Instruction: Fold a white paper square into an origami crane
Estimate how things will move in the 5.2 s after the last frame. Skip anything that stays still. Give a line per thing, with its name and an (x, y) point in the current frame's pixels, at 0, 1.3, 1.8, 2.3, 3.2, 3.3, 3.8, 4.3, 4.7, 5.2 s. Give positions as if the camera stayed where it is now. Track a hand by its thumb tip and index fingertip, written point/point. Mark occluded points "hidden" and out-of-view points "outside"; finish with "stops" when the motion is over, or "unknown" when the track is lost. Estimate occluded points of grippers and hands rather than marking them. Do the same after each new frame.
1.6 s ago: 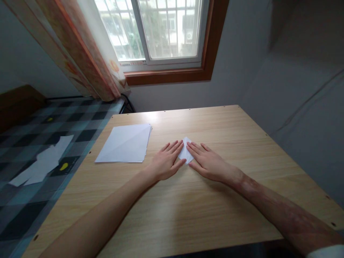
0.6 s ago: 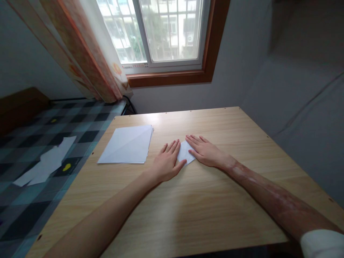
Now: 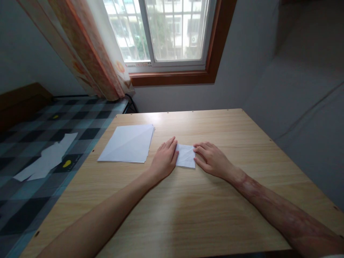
small folded white paper: (185, 156) (189, 154) (188, 152) (191, 156) (193, 160) (193, 160) (192, 159) stops
left hand: (177, 152)/(179, 142) (182, 155)/(184, 156) (183, 158)/(183, 146) (181, 154)/(181, 156) (185, 159)/(188, 159) (184, 158)/(188, 158) (189, 164)/(187, 155) (183, 156)/(185, 157) (185, 161)/(189, 160) (187, 164)/(196, 159)
right hand: (196, 159)/(193, 154) (198, 154)/(201, 157) (199, 153)/(199, 156) (200, 150)/(199, 152) (198, 153)/(202, 154) (199, 153)/(202, 154) (198, 154)/(201, 156) (198, 156)/(196, 157) (199, 154)/(196, 155) (199, 153)/(201, 154)

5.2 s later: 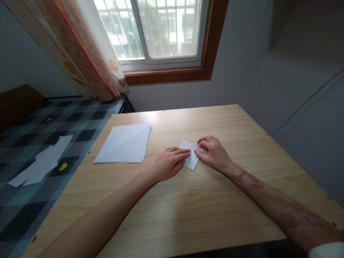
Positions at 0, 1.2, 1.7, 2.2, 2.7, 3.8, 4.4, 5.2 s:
small folded white paper: (190, 154) (187, 155) (188, 154) (188, 154) (188, 149) (190, 143) (188, 148) (187, 154)
left hand: (185, 162)/(193, 157) (182, 155)/(182, 146) (180, 153)/(183, 150) (184, 158)/(181, 148) (180, 153)/(180, 148) (181, 151)/(179, 142) (178, 149)/(179, 145) (177, 148)/(179, 147)
right hand: (196, 151)/(199, 151) (195, 155)/(185, 145) (196, 153)/(190, 145) (199, 149)/(190, 145) (191, 165)/(187, 156) (199, 142)/(200, 137) (195, 150)/(196, 138) (194, 151)/(195, 147)

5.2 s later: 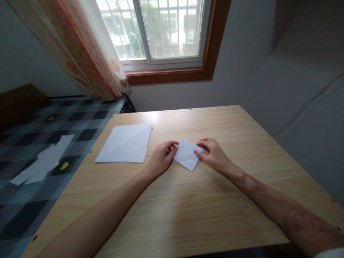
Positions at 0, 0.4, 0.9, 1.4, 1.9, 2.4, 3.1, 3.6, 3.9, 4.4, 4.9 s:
left hand: (178, 148)/(180, 147) (177, 148)/(179, 147) (182, 155)/(183, 154) (184, 159)/(187, 159) (185, 161)/(191, 153) (187, 161)/(191, 150) (186, 153)/(188, 142) (185, 153)/(187, 140) (185, 153)/(188, 140) (184, 153)/(186, 140) (185, 153)/(189, 141)
right hand: (195, 151)/(196, 148) (195, 152)/(198, 152) (198, 147)/(200, 152) (197, 151)/(199, 150) (197, 152)/(190, 145) (197, 153)/(189, 146) (196, 154)/(186, 146) (198, 155)/(186, 149) (200, 156)/(187, 150) (204, 157)/(193, 155) (204, 157)/(197, 159)

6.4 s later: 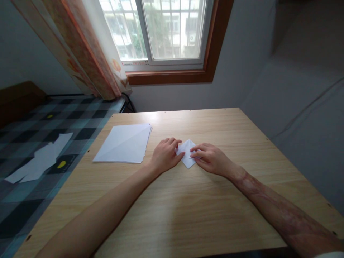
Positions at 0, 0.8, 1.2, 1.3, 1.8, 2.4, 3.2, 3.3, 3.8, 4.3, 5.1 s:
left hand: (183, 153)/(182, 145) (184, 156)/(187, 144) (187, 160)/(192, 144) (187, 159)/(192, 146) (184, 156)/(191, 147) (186, 157)/(192, 154) (183, 158)/(185, 158) (185, 156)/(183, 156) (183, 153)/(185, 153) (180, 147)/(181, 149) (185, 158)/(185, 157)
right hand: (196, 159)/(191, 159) (197, 159)/(190, 156) (197, 159)/(190, 151) (197, 159)/(190, 151) (196, 156)/(190, 152) (196, 154)/(186, 144) (195, 150)/(190, 143) (195, 151)/(191, 145) (197, 153)/(191, 146) (193, 155)/(188, 147) (196, 147)/(197, 145)

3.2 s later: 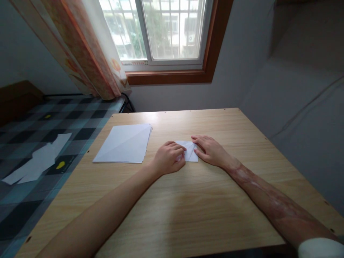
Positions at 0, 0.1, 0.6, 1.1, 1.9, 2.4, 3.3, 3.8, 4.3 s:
left hand: (184, 157)/(186, 157) (185, 156)/(184, 156) (184, 153)/(185, 153) (180, 147)/(182, 149) (185, 157)/(185, 157) (182, 148)/(181, 148) (185, 156)/(189, 144) (186, 157)/(189, 149) (185, 158)/(190, 148)
right hand: (196, 150)/(190, 143) (196, 150)/(192, 144) (197, 153)/(191, 146) (194, 155)/(188, 147) (197, 146)/(198, 145) (198, 142)/(196, 143) (194, 148)/(193, 139) (194, 148)/(194, 141) (193, 150)/(196, 146)

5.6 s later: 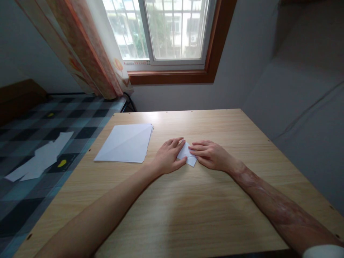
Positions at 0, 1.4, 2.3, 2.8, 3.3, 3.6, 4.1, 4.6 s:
left hand: (186, 159)/(188, 142) (185, 156)/(186, 140) (180, 149)/(184, 148) (181, 149)/(186, 147) (181, 151)/(187, 145) stops
right hand: (198, 159)/(187, 155) (197, 155)/(190, 155) (195, 159)/(184, 155) (196, 158)/(185, 154) (192, 156)/(184, 143) (191, 154)/(184, 142) (190, 152)/(185, 144) (192, 149)/(185, 140)

